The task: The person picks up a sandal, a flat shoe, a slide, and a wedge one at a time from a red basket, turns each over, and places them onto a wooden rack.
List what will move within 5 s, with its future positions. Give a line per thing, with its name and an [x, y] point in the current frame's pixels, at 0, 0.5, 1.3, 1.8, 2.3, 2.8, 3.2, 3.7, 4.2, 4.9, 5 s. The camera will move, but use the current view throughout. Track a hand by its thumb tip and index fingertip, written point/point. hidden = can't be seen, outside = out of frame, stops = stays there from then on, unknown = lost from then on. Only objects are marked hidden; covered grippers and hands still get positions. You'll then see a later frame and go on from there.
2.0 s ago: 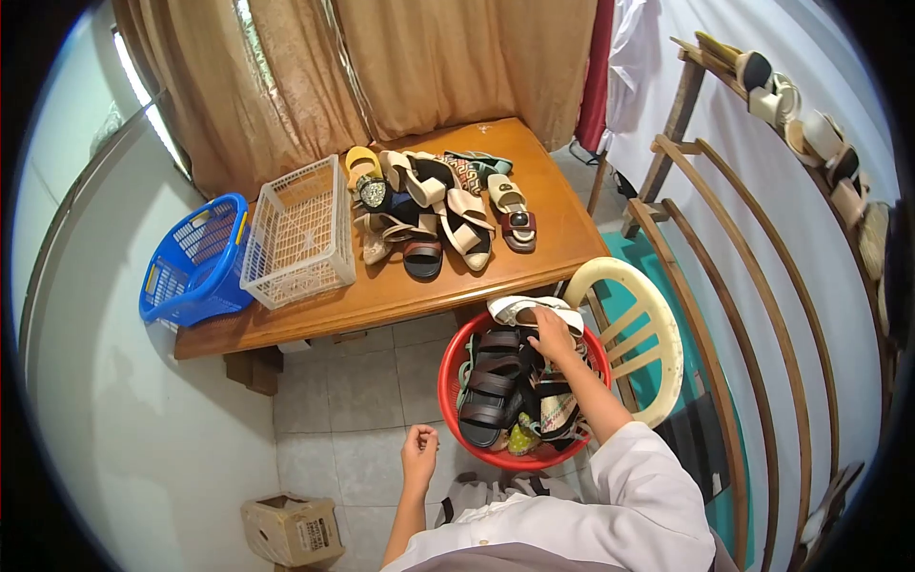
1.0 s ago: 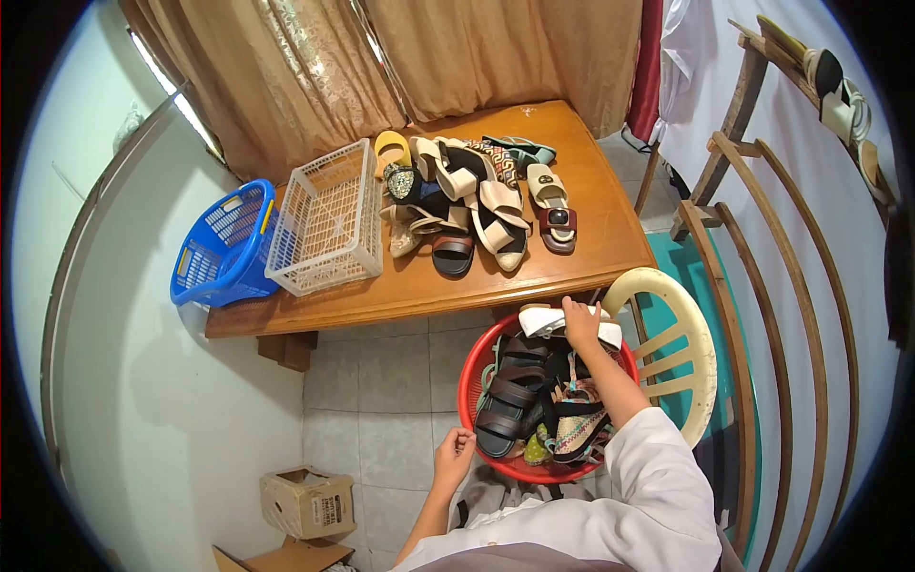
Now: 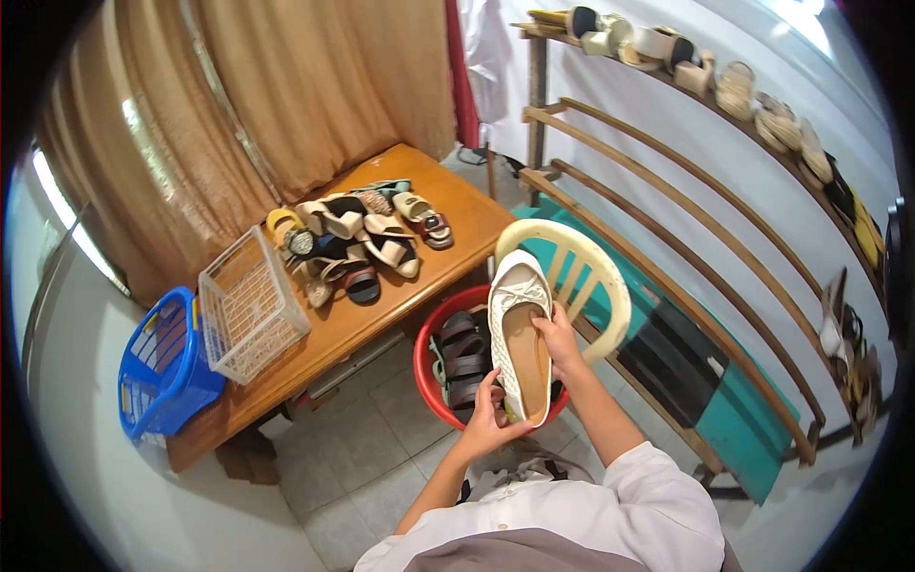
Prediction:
white ballet flat with bow: [520, 337] [607, 393] [763, 445] [809, 406] [822, 315] [822, 290] [802, 276] [818, 288] [817, 300] stops
left hand: [531, 422]/[500, 374] [573, 468]/[558, 402] [724, 525]/[733, 437] [781, 487]/[779, 406] [810, 379]/[787, 320] [796, 278]/[787, 268] [782, 225]/[779, 232] [816, 255]/[815, 252] [820, 272]/[818, 275] [788, 312]/[787, 300] [770, 330]/[768, 321]
right hand: [531, 316]/[535, 298] [617, 395]/[621, 374] [759, 466]/[764, 434] [812, 445]/[810, 409] [822, 340]/[827, 324] [853, 327]/[834, 304] [829, 313]/[827, 304] [812, 319]/[837, 317] [809, 325]/[835, 322] [813, 346]/[821, 341] [800, 348]/[805, 348]

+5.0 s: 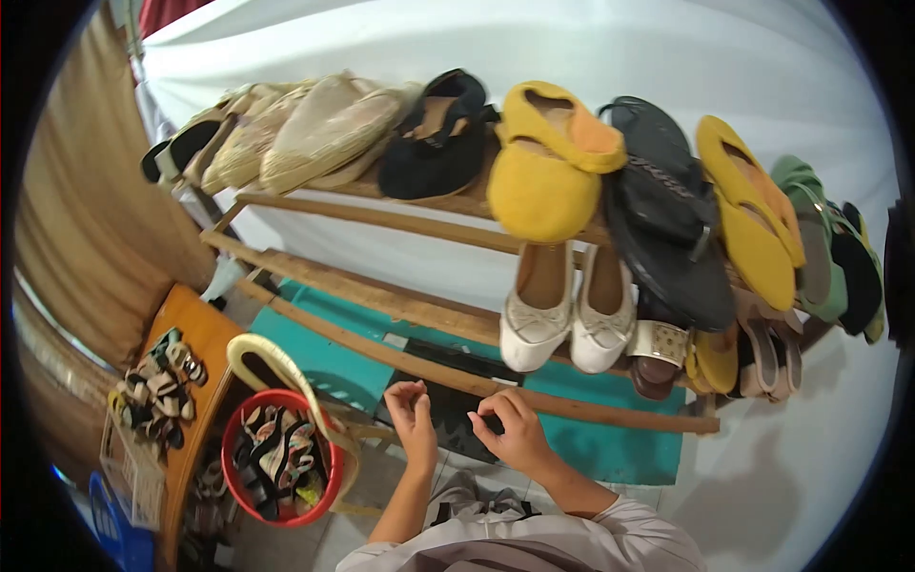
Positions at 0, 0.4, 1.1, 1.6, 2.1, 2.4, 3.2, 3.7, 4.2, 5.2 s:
black strapped slide sandals: [252, 483] [252, 483] [252, 483] [252, 483] [256, 476] [249, 476] [205, 477] [235, 452] [282, 433] [463, 307]
left hand: [424, 396]/[413, 388] [369, 447]/[362, 442] [238, 526]/[235, 524] [248, 500]/[239, 498] [259, 484]/[257, 491] [249, 482]/[254, 484] [217, 503]/[213, 494] [237, 498]/[232, 484] [277, 505]/[266, 470] [437, 354]/[432, 333]
right hand: [472, 417]/[486, 413] [395, 447]/[402, 444] [240, 487]/[243, 483] [219, 476]/[219, 472] [220, 444]/[222, 438] [220, 446]/[221, 441] [225, 501]/[228, 480] [246, 492]/[254, 473] [276, 495]/[293, 462] [453, 378]/[479, 340]

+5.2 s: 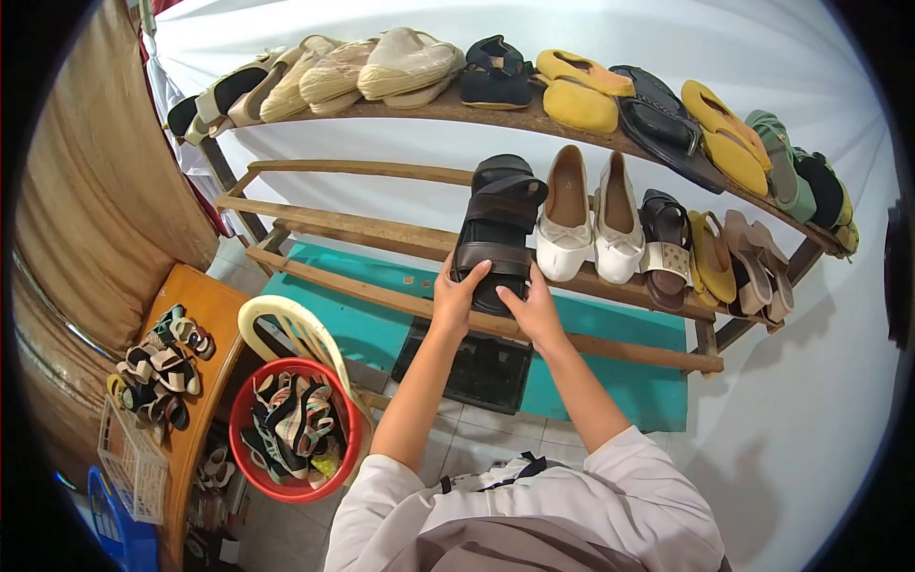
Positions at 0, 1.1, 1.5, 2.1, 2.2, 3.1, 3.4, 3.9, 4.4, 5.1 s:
black espadrille with woven toe: [283, 448] [283, 448] [283, 448] [283, 448] [283, 448] [278, 435] [284, 437] [274, 447] [215, 429] [267, 348]
left hand: [488, 261]/[478, 250] [425, 347]/[416, 341] [327, 446]/[329, 454] [263, 467]/[255, 467] [266, 467]/[256, 466] [285, 441]/[271, 444] [292, 445]/[281, 445] [272, 456]/[268, 454] [213, 445]/[217, 436] [260, 403]/[261, 369]
right hand: [498, 290]/[517, 258] [480, 316]/[482, 294] [365, 395]/[356, 380] [259, 420]/[255, 412] [259, 421]/[254, 412] [257, 424]/[252, 417] [254, 422]/[250, 415] [252, 421]/[249, 415] [236, 444]/[238, 418] [270, 395]/[282, 376]

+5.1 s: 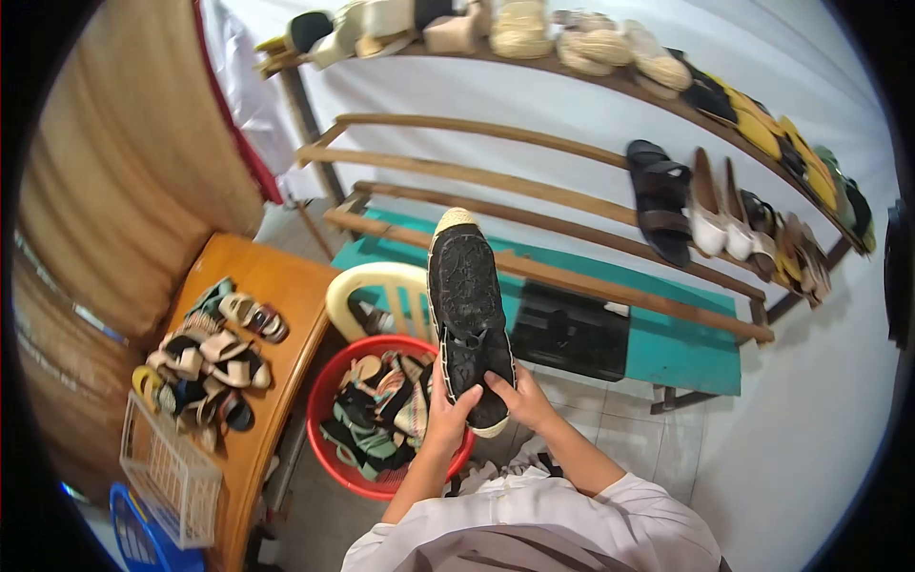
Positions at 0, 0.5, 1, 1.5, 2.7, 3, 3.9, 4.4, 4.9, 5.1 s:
black espadrille with woven toe: [467, 320] [602, 218] [620, 169] [610, 173] stops
left hand: [480, 389]/[453, 347] [602, 245]/[585, 225] [619, 177]/[596, 173] [606, 172]/[584, 179] [468, 345]/[462, 341] [408, 449]/[399, 451] [408, 403]/[391, 384] [383, 408]/[387, 408] [413, 389]/[390, 409] [408, 392]/[387, 411]
right hand: [485, 376]/[486, 352] [607, 315]/[642, 263] [631, 226]/[640, 195] [621, 218]/[629, 188] [536, 309]/[533, 297] [469, 376]/[462, 367] [413, 430]/[430, 404] [427, 430]/[438, 396] [432, 433]/[439, 397] [434, 433]/[439, 398]

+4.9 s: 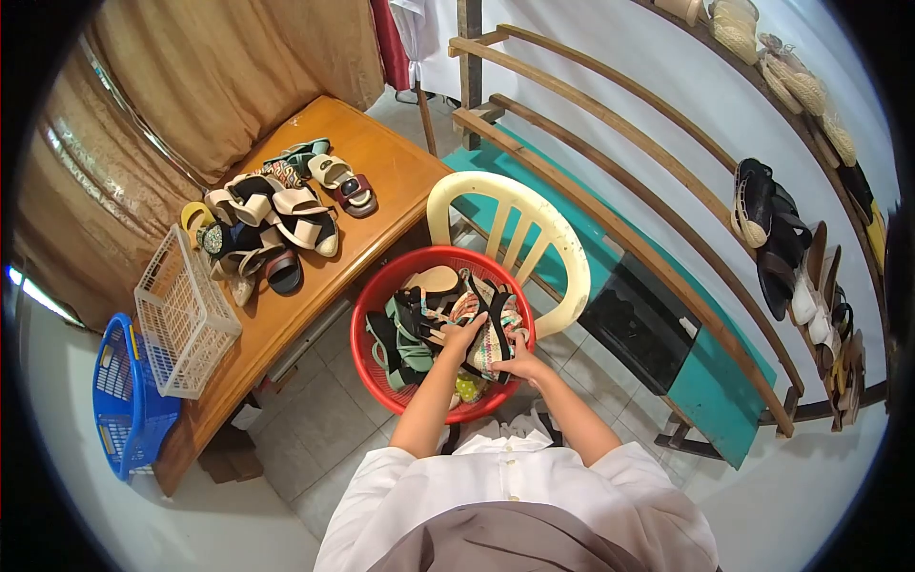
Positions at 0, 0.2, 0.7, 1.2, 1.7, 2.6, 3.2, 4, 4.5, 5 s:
multicolored woven wedge sandals: [486, 323] [484, 322] [485, 293] [520, 260] [600, 241] [694, 145] stops
left hand: [485, 316]/[449, 326] [482, 317]/[446, 327] [475, 327]/[456, 308] [513, 340]/[481, 285] [605, 330]/[583, 267] [694, 159]/[675, 150] [701, 136]/[681, 146] [698, 136]/[673, 147] [693, 134]/[673, 146] [698, 136]/[670, 139]
right hand: [488, 367]/[507, 334] [490, 369]/[506, 335] [505, 363]/[522, 312] [545, 363]/[570, 296] [632, 347]/[656, 291] [710, 211]/[731, 184] [710, 182]/[734, 175] [707, 177]/[732, 172] [713, 171]/[741, 166] [710, 178]/[743, 168]

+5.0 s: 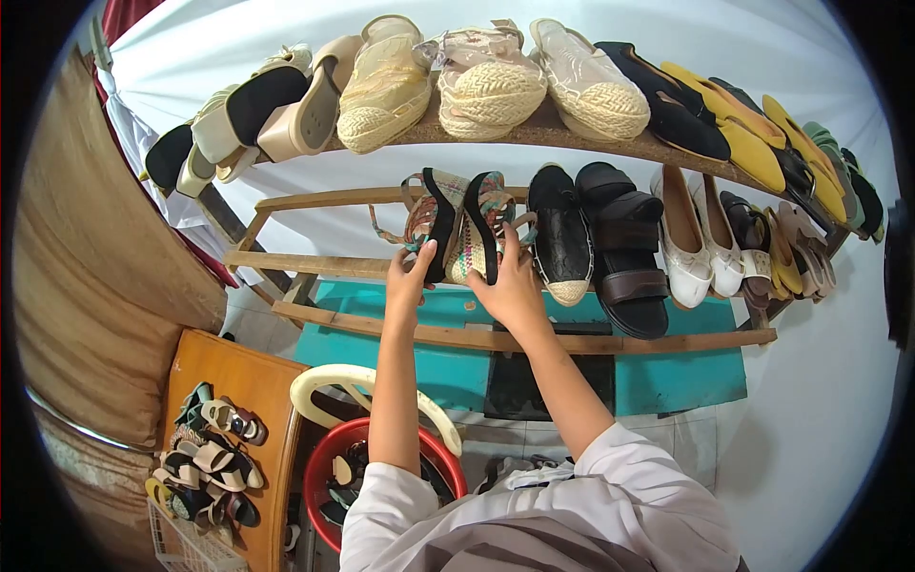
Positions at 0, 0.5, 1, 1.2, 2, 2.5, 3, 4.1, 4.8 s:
black slingback flat: hidden hidden hidden [382, 499] [382, 499] [380, 503] [358, 520] [346, 493] [351, 295]
left hand: [432, 242]/[420, 251] [434, 246]/[415, 250] [439, 293]/[407, 279] [446, 353]/[431, 347] [459, 511]/[450, 511] [420, 508]/[392, 500] [373, 544]/[346, 533] [330, 519]/[320, 494] [348, 477]/[366, 474]
right hand: [475, 273]/[510, 225] [475, 274]/[508, 232] [483, 316]/[489, 277] [497, 339]/[499, 324] [491, 487]/[487, 484] [452, 527]/[448, 524] [417, 546]/[418, 534] [385, 562]/[382, 512] [350, 366]/[366, 350]

